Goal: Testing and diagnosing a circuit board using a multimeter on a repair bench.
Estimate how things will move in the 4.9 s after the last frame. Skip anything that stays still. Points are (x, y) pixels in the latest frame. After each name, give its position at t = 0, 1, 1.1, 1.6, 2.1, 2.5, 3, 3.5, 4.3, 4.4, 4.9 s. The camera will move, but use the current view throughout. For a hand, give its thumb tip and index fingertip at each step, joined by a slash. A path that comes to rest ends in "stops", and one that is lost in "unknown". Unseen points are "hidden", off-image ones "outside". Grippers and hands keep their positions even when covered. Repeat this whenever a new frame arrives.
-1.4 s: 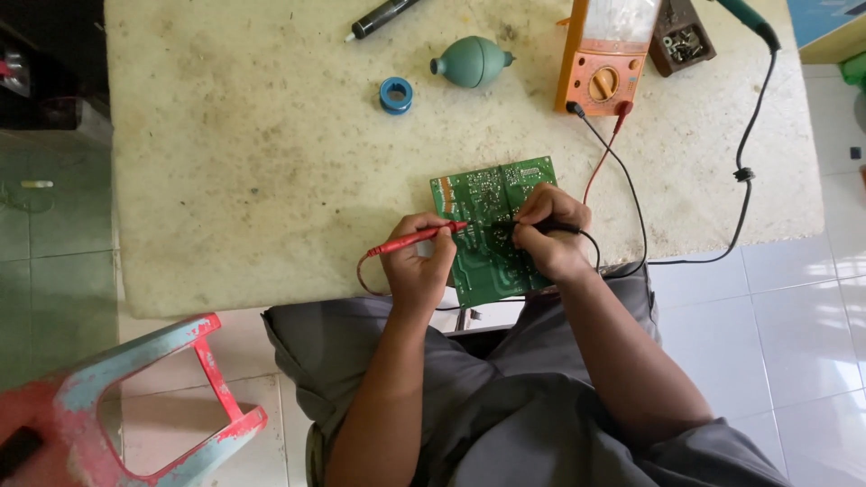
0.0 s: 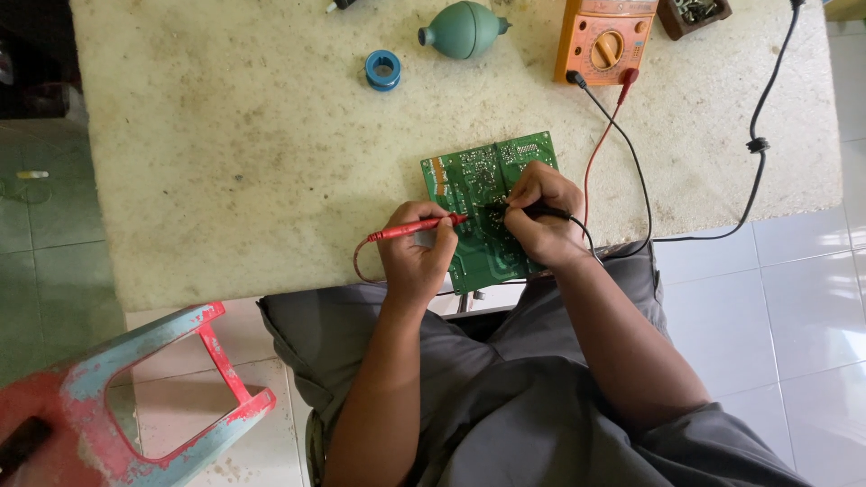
left hand: (450, 223)/(449, 221) (453, 223)/(450, 220) (452, 222)/(449, 219) (452, 221)/(449, 219) (452, 222)/(450, 220) (451, 221)/(450, 220) (437, 212)/(434, 210) stops

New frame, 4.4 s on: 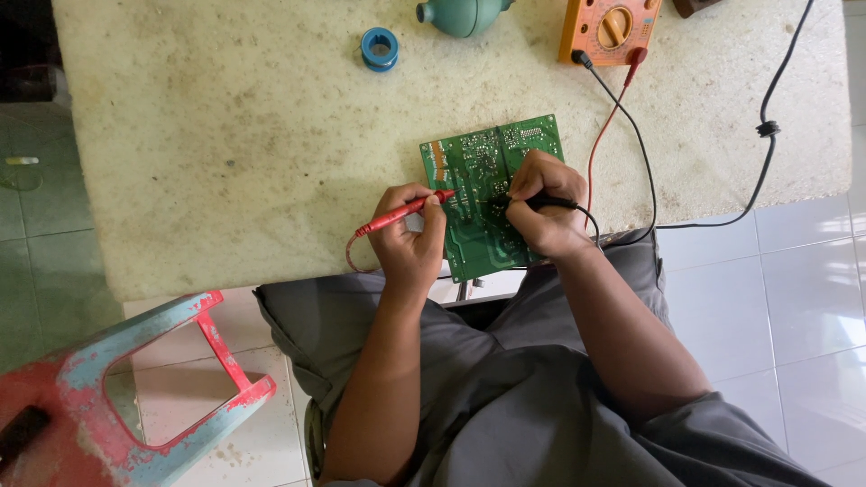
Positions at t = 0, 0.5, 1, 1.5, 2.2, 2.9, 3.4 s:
red multimeter probe: (405, 212) (404, 212) (404, 212) (403, 211) (395, 214) (390, 214) (387, 217)
left hand: (438, 199)/(433, 197) (438, 199)/(434, 197) (438, 198)/(434, 195) (436, 197)/(433, 195) (427, 198)/(423, 195) (423, 198)/(419, 195) (414, 202)/(418, 202)
right hand: (515, 201)/(523, 204) (504, 198)/(515, 201) (498, 197)/(509, 201) (496, 198)/(509, 201) (497, 199)/(508, 202) stops

